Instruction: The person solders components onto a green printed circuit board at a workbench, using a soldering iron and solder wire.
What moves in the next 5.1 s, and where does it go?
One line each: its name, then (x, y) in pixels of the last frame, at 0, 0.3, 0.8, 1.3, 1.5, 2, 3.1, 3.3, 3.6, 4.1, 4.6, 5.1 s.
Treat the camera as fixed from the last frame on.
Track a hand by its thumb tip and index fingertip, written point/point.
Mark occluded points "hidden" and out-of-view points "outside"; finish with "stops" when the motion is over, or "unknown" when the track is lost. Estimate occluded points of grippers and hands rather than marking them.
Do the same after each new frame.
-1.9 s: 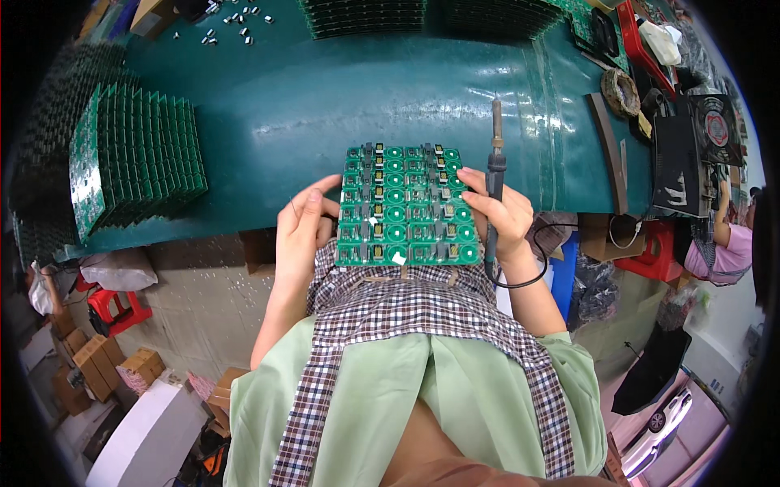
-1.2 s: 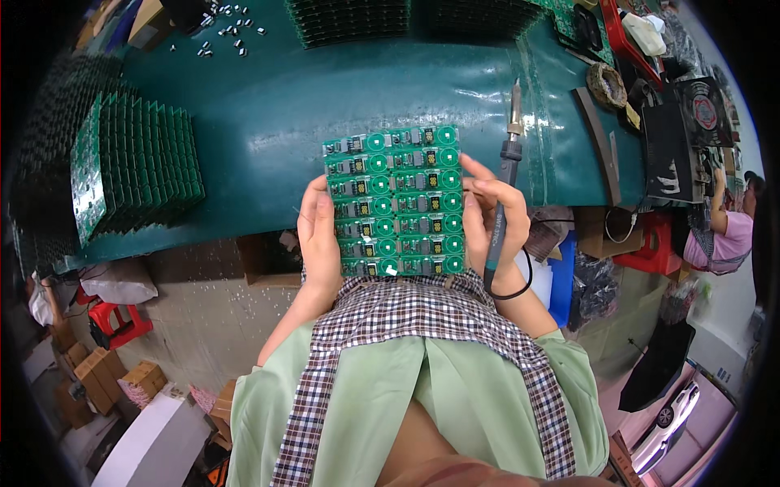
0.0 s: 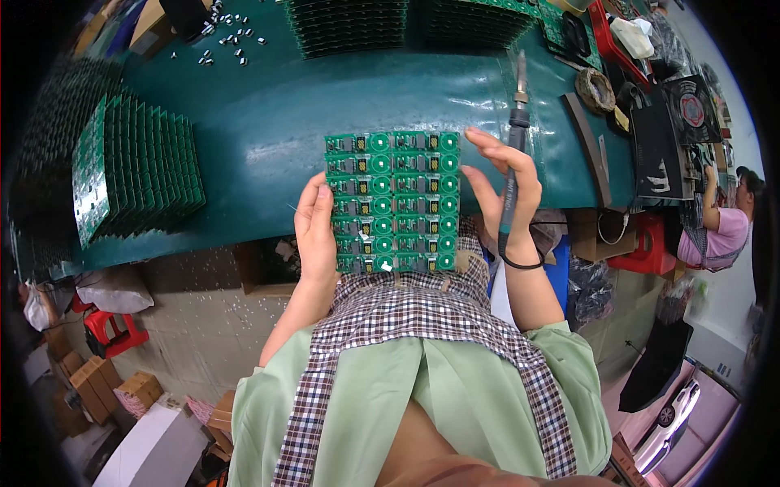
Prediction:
green circuit board panel: (392, 201) (385, 192) (385, 190) (384, 189) (385, 189) (382, 181) (394, 185) (391, 185) (389, 187) (389, 189) (410, 166) (409, 164)
soldering iron: (516, 146) (510, 165) (498, 170) (476, 176) (468, 179) (505, 186) (516, 188) (522, 189) (515, 199) (514, 202) (505, 132) (489, 138)
thin solder wire: (299, 211) (295, 207) (289, 201) (283, 194) (286, 195) (281, 197) hidden hidden hidden hidden hidden hidden
left hand: (325, 185)/(340, 170) (312, 176)/(329, 159) (311, 171)/(328, 155) (314, 171)/(332, 155) (316, 169)/(334, 156) (310, 168)/(324, 151) (330, 169)/(349, 155) (327, 173)/(344, 156) (327, 166)/(344, 151) (329, 167)/(338, 146) (356, 182)/(360, 177) (251, 157)/(256, 141)
right hand: (463, 167)/(482, 147) (457, 187)/(478, 167) (448, 196)/(465, 180) (432, 210)/(445, 195) (433, 210)/(439, 200) (439, 222)/(469, 196) (461, 209)/(482, 203) (472, 205)/(491, 202) (469, 212)/(485, 207) (467, 216)/(481, 210) (469, 138)/(485, 123) (456, 151)/(466, 131)

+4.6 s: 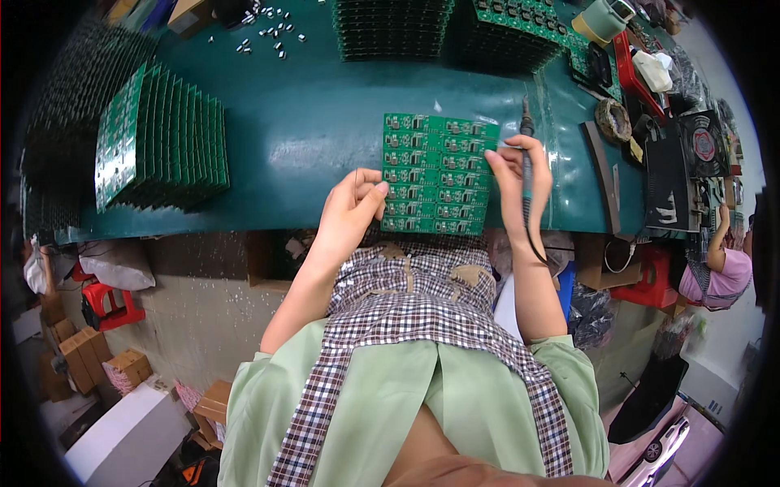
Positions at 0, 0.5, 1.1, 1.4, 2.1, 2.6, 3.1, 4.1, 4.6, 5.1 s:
soldering iron: (526, 152) (510, 156) (527, 205) (533, 178) (516, 207) (510, 207) (507, 214) (503, 231) (508, 236) (504, 244)
thin solder wire: hidden hidden (371, 163) (368, 160) (360, 189) (362, 187) (365, 187) (363, 205) (366, 216) (413, 205)
left hand: (382, 184)/(385, 181) (286, 146)/(292, 131) (450, 150)/(448, 146) (443, 144)/(441, 136) (435, 167)/(436, 159) (433, 165)/(435, 158) (442, 167)/(439, 161) (437, 185)/(439, 177) (440, 192)/(440, 182) (436, 196)/(440, 188)
right hand: (492, 154)/(508, 142) (478, 166)/(489, 148) (523, 210)/(528, 194) (523, 190)/(530, 173) (508, 214)/(517, 195) (503, 207)/(507, 191) (499, 217)/(505, 200) (500, 232)/(504, 219) (507, 236)/(508, 224) (502, 247)/(503, 233)

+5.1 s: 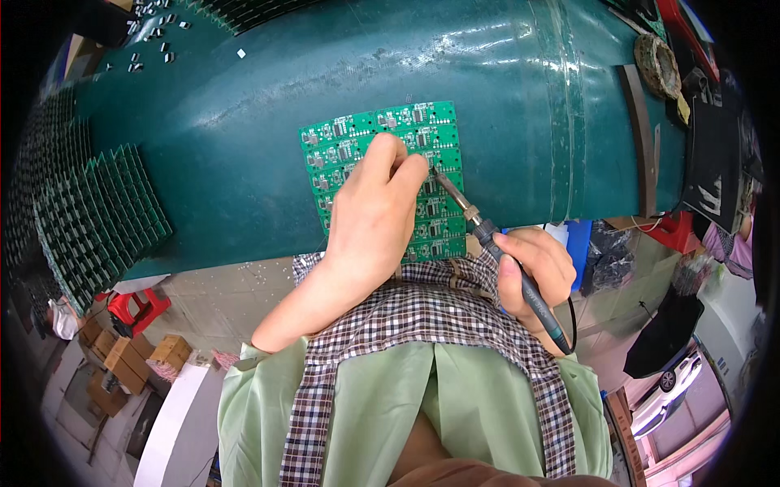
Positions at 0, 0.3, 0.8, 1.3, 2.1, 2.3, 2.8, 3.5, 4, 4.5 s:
soldering iron: (502, 251) (512, 260) (505, 264) (501, 267) (498, 274) (495, 283) (500, 275) (500, 283) (504, 286) (518, 290)
thin solder wire: (378, 206) (412, 190) (418, 193) (431, 193) (430, 199) (430, 201) (423, 205) (426, 215) (411, 225) (423, 237)
left hand: (411, 181)/(414, 174) (413, 196)/(411, 187) (410, 198)/(413, 190) (415, 197)/(416, 186) (412, 214)/(415, 204) (413, 212)/(417, 202) (410, 218)/(412, 210) (415, 224)/(416, 216) (416, 226)/(416, 218) (417, 241)/(419, 234)
right hand: (500, 253)/(502, 235) (513, 261)/(517, 243) (504, 261)/(505, 245) (501, 268)/(504, 251) (498, 276)/(501, 259) (495, 282)/(498, 266) (503, 274)/(506, 257) (500, 284)/(504, 270) (503, 288)/(508, 273) (516, 291)/(521, 274)

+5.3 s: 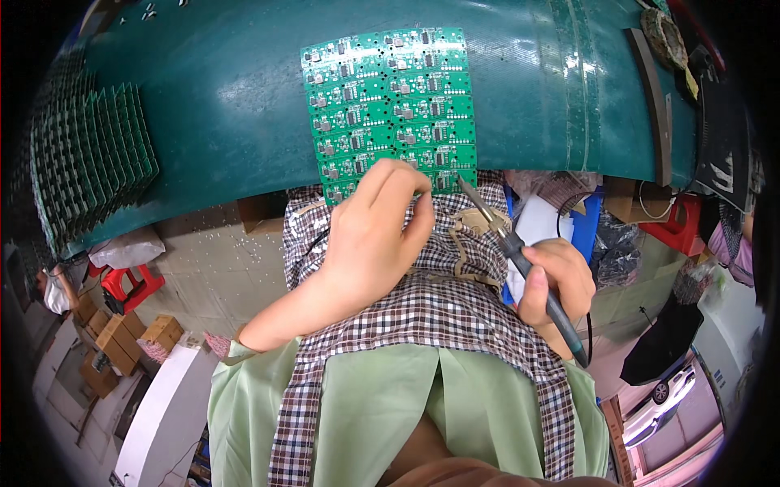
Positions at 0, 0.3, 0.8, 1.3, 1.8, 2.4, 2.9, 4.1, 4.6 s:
soldering iron: (524, 264) (519, 265) (516, 261) (521, 270) (517, 267) (526, 257) (515, 250) (538, 262) (532, 249)
thin solder wire: (427, 192) (430, 186) (433, 185) (442, 186) (445, 186) (348, 168) (319, 163) (205, 155) (189, 146)
left hand: (417, 195)/(421, 185) (420, 196)/(420, 184) (419, 193)/(423, 184) (427, 193)/(428, 183) (431, 194)/(432, 185) (345, 181)/(340, 174) (312, 171)/(309, 167) (200, 166)/(191, 162) (173, 162)/(166, 154)
right hand: (524, 265)/(529, 247) (521, 266)/(525, 246) (516, 261)/(521, 245) (522, 271)/(525, 254) (518, 268)/(521, 250) (527, 261)/(533, 242) (513, 251)/(521, 234) (544, 262)/(548, 237) (535, 250)/(535, 230)

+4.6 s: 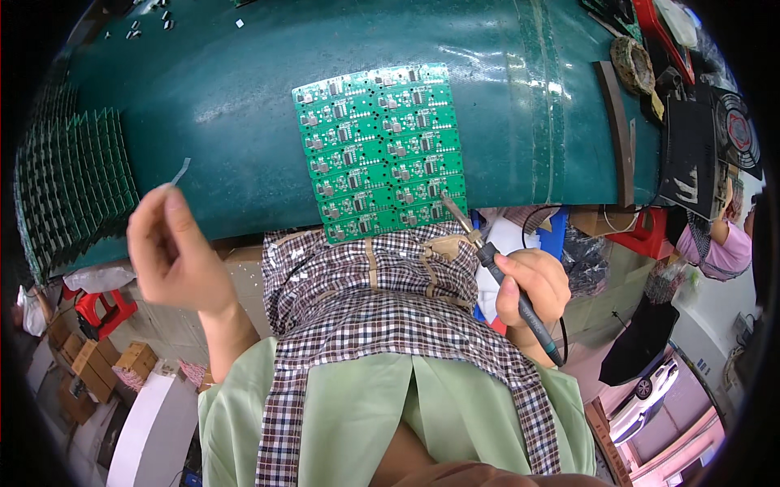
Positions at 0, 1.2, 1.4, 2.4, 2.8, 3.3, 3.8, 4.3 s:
soldering iron: (502, 274) (442, 190) (438, 189) (446, 203) (443, 218) (449, 229) (453, 246) (448, 250)
thin solder wire: (177, 178) (336, 124) (337, 120) (347, 135) (358, 140) (353, 157) (360, 164) (361, 175)
left hand: (161, 193)/(155, 184) (333, 130)/(323, 127) (334, 128)/(325, 128) (341, 143)/(337, 135) (342, 154)/(340, 149) (345, 165)/(341, 155) (345, 176)/(344, 168) (353, 185)/(351, 175)
right hand: (505, 275)/(504, 257) (442, 178)/(439, 160) (436, 177)/(432, 158) (441, 193)/(439, 176) (444, 214)/(439, 195) (445, 221)/(443, 200) (453, 242)/(451, 221) (446, 246)/(443, 225)

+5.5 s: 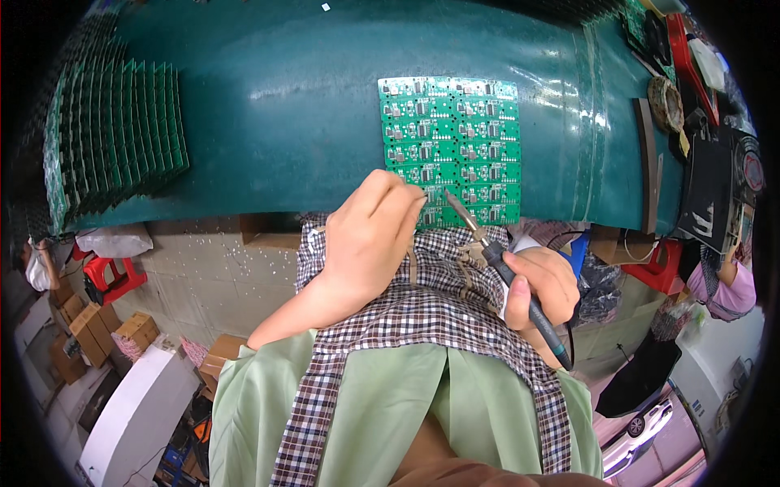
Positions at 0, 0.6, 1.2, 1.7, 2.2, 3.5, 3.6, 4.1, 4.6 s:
green circuit board panel: (452, 151) (452, 151) (452, 151) (452, 151) (452, 151) (61, 155) (73, 134) (75, 137) (60, 150)
soldering iron: (508, 275) (498, 272) (502, 277) (505, 285) (495, 284) (605, 43) (617, 6) outside (701, 180)
thin solder wire: (428, 198) (432, 193) (426, 201) (421, 214) (429, 208) hidden hidden hidden hidden
left hand: (413, 200)/(415, 194) (417, 204)/(423, 196) (416, 210)/(417, 202) (410, 220)/(412, 210) (416, 218)/(417, 209) (46, 219)/(46, 200) (55, 202)/(58, 186) (66, 191)/(71, 177) (68, 280)/(65, 254)
right hand: (509, 272)/(507, 254) (498, 268)/(496, 251) (502, 275)/(501, 257) (506, 279)/(504, 261) (495, 280)/(493, 263) (604, 27)/(607, 4) (602, 10)/outside outside (700, 124)/(705, 115)

